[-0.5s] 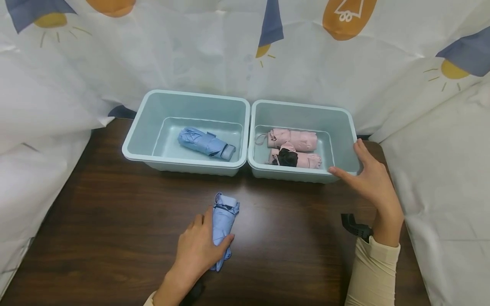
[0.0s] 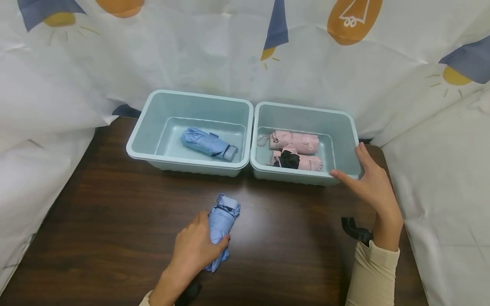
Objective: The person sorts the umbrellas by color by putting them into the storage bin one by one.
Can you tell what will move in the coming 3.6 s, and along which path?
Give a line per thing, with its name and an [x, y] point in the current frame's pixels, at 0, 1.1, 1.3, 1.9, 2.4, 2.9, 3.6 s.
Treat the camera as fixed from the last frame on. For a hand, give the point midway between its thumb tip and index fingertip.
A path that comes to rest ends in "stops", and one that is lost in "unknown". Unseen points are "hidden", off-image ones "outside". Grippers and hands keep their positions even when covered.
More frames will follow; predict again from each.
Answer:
blue folded umbrella: [221, 230] [214, 235] [212, 235] [199, 214] [195, 182] [191, 157] [191, 118]
left hand: [211, 228] [206, 231] [205, 230] [191, 212] [187, 182] [186, 155] [185, 119]

